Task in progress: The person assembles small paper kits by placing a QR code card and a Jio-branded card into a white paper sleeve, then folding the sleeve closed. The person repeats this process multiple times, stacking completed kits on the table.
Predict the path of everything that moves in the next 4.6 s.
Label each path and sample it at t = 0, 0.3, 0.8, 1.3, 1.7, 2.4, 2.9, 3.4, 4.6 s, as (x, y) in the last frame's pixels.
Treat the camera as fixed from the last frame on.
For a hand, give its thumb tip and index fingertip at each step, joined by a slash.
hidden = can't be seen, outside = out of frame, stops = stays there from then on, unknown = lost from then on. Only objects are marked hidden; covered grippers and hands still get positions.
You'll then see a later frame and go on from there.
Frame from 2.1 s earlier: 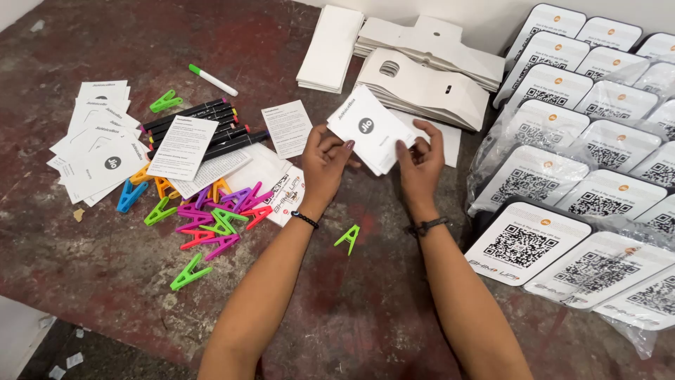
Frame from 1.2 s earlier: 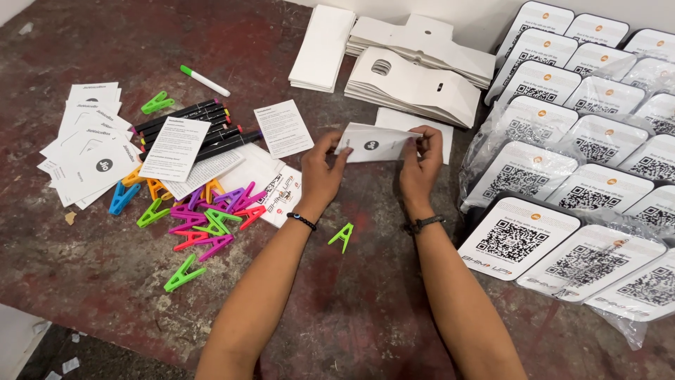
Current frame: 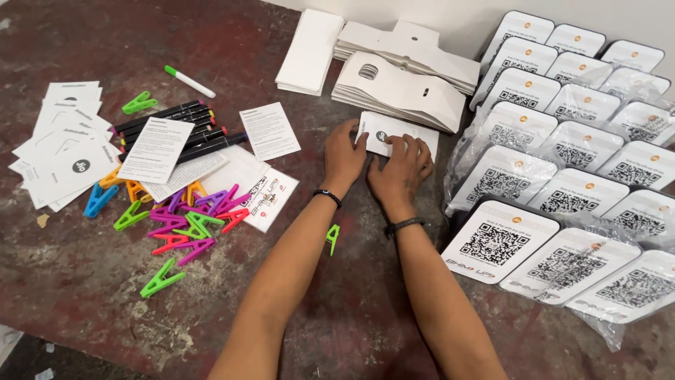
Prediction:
stack of Jio logo cards: (386, 135) (394, 135) (395, 135) (396, 135) (395, 134) (384, 135) (384, 135) (384, 135) (334, 138)
left hand: (365, 134)/(359, 121) (362, 140)/(361, 127) (357, 141)/(361, 130) (365, 147)/(367, 135) (363, 141)/(365, 133) (258, 137)/(257, 132) (251, 129)/(250, 124) (250, 127)/(250, 125) (306, 160)/(308, 145)
right hand: (377, 162)/(388, 143) (385, 159)/(390, 144) (387, 155)/(396, 148) (386, 156)/(395, 147) (386, 155)/(399, 139) (268, 164)/(270, 126) (276, 172)/(273, 133) (279, 161)/(286, 153) (371, 140)/(386, 130)

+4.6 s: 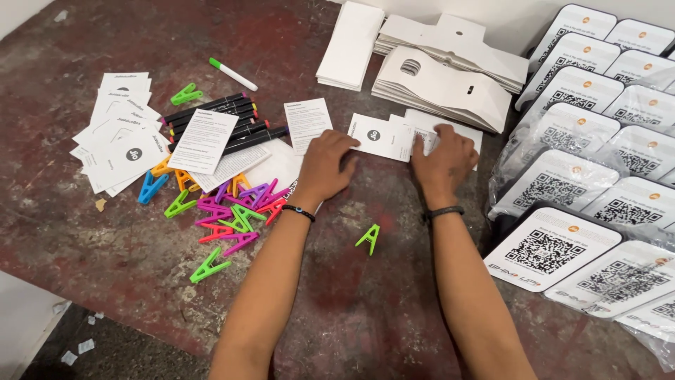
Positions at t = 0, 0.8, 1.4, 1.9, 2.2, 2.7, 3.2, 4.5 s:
stack of Jio logo cards: (380, 137) (370, 131) (372, 131) (372, 131) (369, 130) (368, 128) (363, 112) (363, 112)
left hand: (352, 158)/(354, 144) (355, 162)/(356, 142) (358, 161)/(364, 146) (357, 161)/(360, 145) (354, 158)/(353, 143) (351, 157)/(354, 148) (351, 156)/(352, 140) (346, 140)/(340, 124)
right hand: (418, 139)/(434, 129) (399, 145)/(406, 122) (434, 152)/(426, 140) (409, 145)/(408, 142) (386, 158)/(401, 139) (395, 151)/(401, 149) (394, 148)/(396, 145) (391, 150)/(394, 133)

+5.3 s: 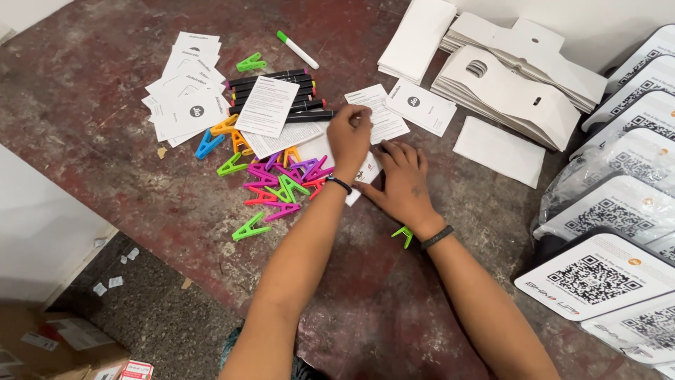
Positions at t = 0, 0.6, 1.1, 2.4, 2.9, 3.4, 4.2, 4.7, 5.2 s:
BHIM UPI QR code card: (364, 174) (365, 169) (413, 157) (515, 122) (509, 140) (500, 142) (499, 148) stops
bunch of white paper sleeves: (316, 150) (316, 150) (316, 150) (316, 150) (316, 150) (316, 150) (316, 150) (329, 123) (402, 101)
left hand: (367, 111)/(368, 110) (348, 103)/(352, 103) (414, 131)/(416, 118) (445, 174)/(459, 135) (447, 185)/(454, 152) (442, 187)/(448, 155) (323, 122)/(322, 123) (330, 122)/(329, 124) (355, 124)/(340, 97)
right hand: (357, 187)/(376, 151) (372, 169)/(385, 161) (435, 137)/(438, 133) (515, 152)/(509, 131) (480, 149)/(507, 140) (480, 154)/(496, 141) (339, 154)/(363, 141) (341, 140)/(347, 133) (444, 123)/(464, 100)

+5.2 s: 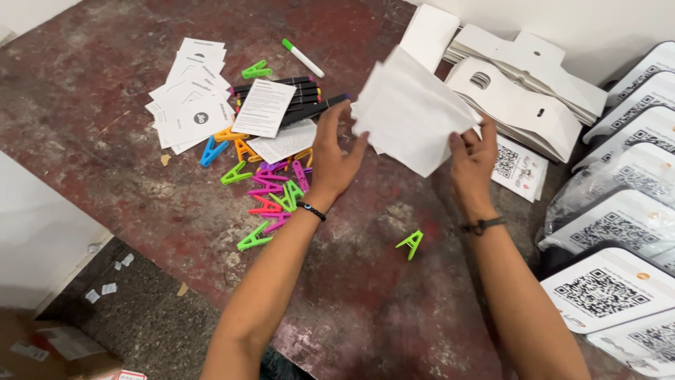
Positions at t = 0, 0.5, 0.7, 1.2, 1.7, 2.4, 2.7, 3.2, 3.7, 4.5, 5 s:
bunch of white paper sleeves: (413, 112) (439, 142) (437, 146) (435, 141) (447, 138) (491, 154) (507, 156) (510, 158) (515, 159) (511, 169) (511, 169)
left hand: (363, 133)/(348, 106) (381, 139)/(385, 121) (390, 139)/(389, 123) (395, 142)/(389, 129) (419, 136)/(408, 114) (453, 149)/(459, 133) (456, 157)/(469, 141) (459, 170)/(473, 157) (463, 173)/(476, 157) (450, 157)/(453, 151) (313, 141)/(290, 122)
right hand: (452, 132)/(472, 109) (486, 147)/(478, 144) (462, 156)/(471, 144) (459, 156)/(471, 143) (487, 157)/(517, 137) (461, 173)/(478, 155) (468, 173)/(478, 155) (470, 174)/(479, 155) (482, 160)/(511, 146) (468, 167)/(470, 164) (374, 169)/(382, 153)

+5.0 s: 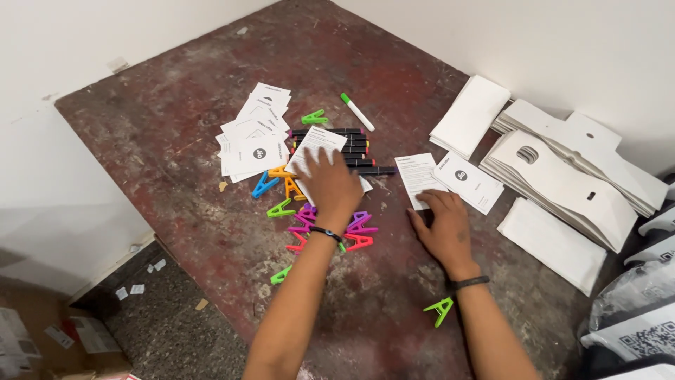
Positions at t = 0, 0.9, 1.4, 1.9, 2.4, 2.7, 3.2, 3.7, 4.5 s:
leaflet with QR picture and text: (315, 149) (349, 152) (442, 173) (447, 178) (453, 192) (451, 180) (472, 177) (484, 167) (478, 166)
single Jio logo card: hidden hidden (407, 191) (392, 178) (385, 193) stops
left hand: (355, 175)/(336, 155) (347, 163)/(347, 159) (400, 173)/(402, 171) (376, 169)/(372, 160) (439, 194)/(419, 151) (435, 179)/(402, 142) (447, 186)/(440, 157) (448, 185)/(448, 162) (437, 188)/(440, 156)
right hand: (411, 211)/(421, 197) (420, 215)/(418, 206) (434, 201)/(438, 192) (459, 191)/(463, 197) (464, 190)/(460, 177) (460, 190)/(481, 166) (489, 179)/(502, 174) (473, 182)/(503, 166) (472, 189)/(469, 181)

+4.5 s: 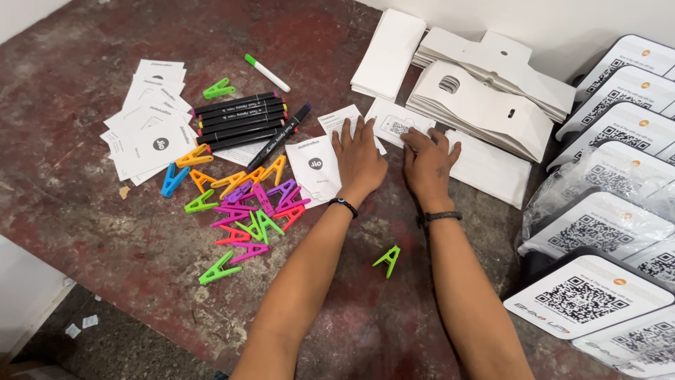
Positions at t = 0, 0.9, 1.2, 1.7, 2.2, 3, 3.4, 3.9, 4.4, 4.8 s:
printed text leaflet: (343, 122) (343, 122) (343, 122) (349, 153) (345, 156) (348, 154) (373, 137) (383, 144) (380, 140) (373, 146)
leaflet with QR picture and text: (400, 127) (397, 149) stops
single Jio logo card: (315, 170) (295, 172) (294, 167) (303, 167) (308, 155) (323, 129) (358, 116) (354, 128) (371, 133) (377, 142)
left hand: (373, 154)/(369, 120) (348, 154)/(336, 132) (343, 161)/(325, 137) (340, 154)/(332, 130) (334, 153)/(332, 119) (325, 142)/(299, 116) (362, 145)/(357, 116) (361, 142)/(338, 115) (358, 140)/(354, 128) (357, 142)/(353, 126)
right hand: (407, 149)/(403, 140) (360, 172)/(365, 148) (356, 170)/(362, 155) (354, 178)/(366, 164) (352, 177)/(360, 164) (360, 162)/(370, 154) (369, 156)/(386, 136) (375, 162)/(387, 130) (384, 145)/(398, 134) (386, 145)/(397, 129)

